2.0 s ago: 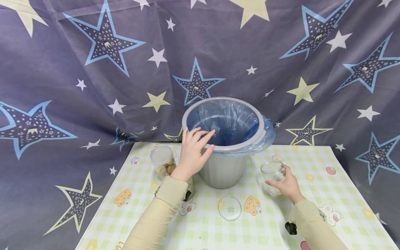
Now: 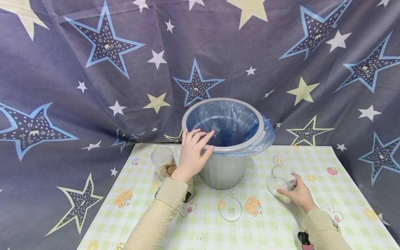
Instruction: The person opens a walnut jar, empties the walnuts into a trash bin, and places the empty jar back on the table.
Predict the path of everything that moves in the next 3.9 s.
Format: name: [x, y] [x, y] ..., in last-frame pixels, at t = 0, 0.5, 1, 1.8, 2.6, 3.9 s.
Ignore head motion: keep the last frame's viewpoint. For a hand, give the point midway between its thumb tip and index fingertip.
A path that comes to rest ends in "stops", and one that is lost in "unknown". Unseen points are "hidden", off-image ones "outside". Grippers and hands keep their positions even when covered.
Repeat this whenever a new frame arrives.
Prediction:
left hand: [209, 138] [209, 138] [209, 138] [209, 139] [193, 150] [173, 183]
right hand: [279, 181] [279, 181] [281, 180] [278, 174] [256, 192] [245, 196]

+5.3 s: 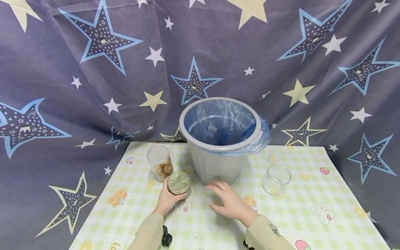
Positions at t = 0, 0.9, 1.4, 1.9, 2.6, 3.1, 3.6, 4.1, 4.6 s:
short clear screw-top walnut jar: [180, 189] [196, 192] [202, 193] [206, 194] [208, 197] [209, 197] [211, 198] stops
gold metal jar lid: [179, 183] [197, 185] [209, 189] [215, 192] [219, 194] [220, 195] [222, 197] [225, 200] [224, 193]
left hand: [175, 183] [192, 186] [203, 190] [208, 191] [210, 194] [210, 194] [212, 195] [216, 199] [212, 194]
right hand: [202, 194] [201, 191] [204, 190] [205, 189] [209, 191] [209, 192] [211, 195] [214, 197] [214, 190]

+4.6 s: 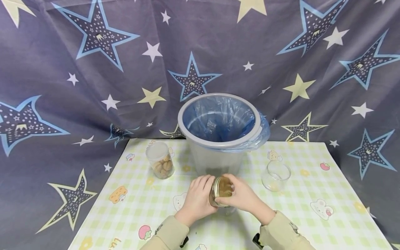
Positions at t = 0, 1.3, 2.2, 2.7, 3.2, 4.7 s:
gold metal jar lid: [223, 190] [221, 193] [224, 194] [224, 195] [228, 195] [228, 196]
right hand: [213, 186] [217, 186] [217, 193] [222, 192] [220, 186] [218, 187]

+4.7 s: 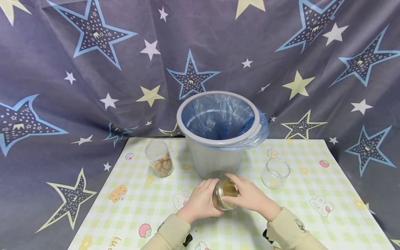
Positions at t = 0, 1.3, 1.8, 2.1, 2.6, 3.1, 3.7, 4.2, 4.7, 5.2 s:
short clear screw-top walnut jar: [217, 197] [216, 198] [215, 198] [215, 197] [215, 193] [203, 189] [197, 188] [195, 189] stops
gold metal jar lid: [227, 194] [227, 195] [228, 194] [228, 194] [243, 187] [254, 196] [252, 199] stops
left hand: [217, 194] [217, 195] [216, 195] [216, 194] [209, 192] [198, 189] [192, 187] [190, 188] stops
right hand: [218, 185] [217, 184] [215, 192] [216, 192] [232, 185] [245, 195] [244, 200] stops

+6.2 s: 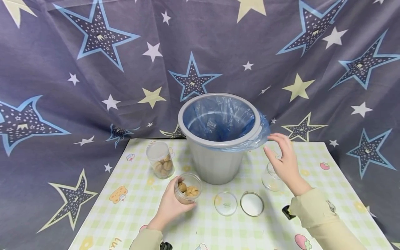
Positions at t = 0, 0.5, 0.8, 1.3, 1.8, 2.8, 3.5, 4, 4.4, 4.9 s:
short clear screw-top walnut jar: [187, 189] [186, 188] [183, 186] [173, 171] [164, 145] [183, 115] [190, 114] [193, 115] [197, 117] [199, 118]
left hand: [184, 188] [182, 187] [179, 185] [169, 171] [161, 146] [177, 116] [182, 113] [185, 114] [188, 112] [190, 110]
right hand: [260, 143] [234, 132] [230, 135] stops

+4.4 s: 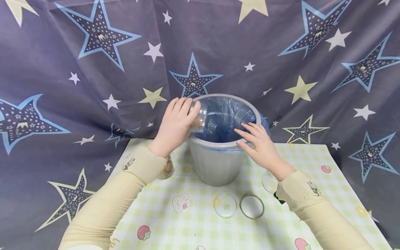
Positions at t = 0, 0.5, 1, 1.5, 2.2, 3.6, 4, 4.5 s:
short clear screw-top walnut jar: [197, 118] [199, 119] [198, 119] [200, 122] [205, 128] [170, 129] [165, 149] [173, 170]
left hand: [188, 113] [190, 110] [190, 112] [194, 110] [200, 114] [166, 130] [161, 149] [169, 170]

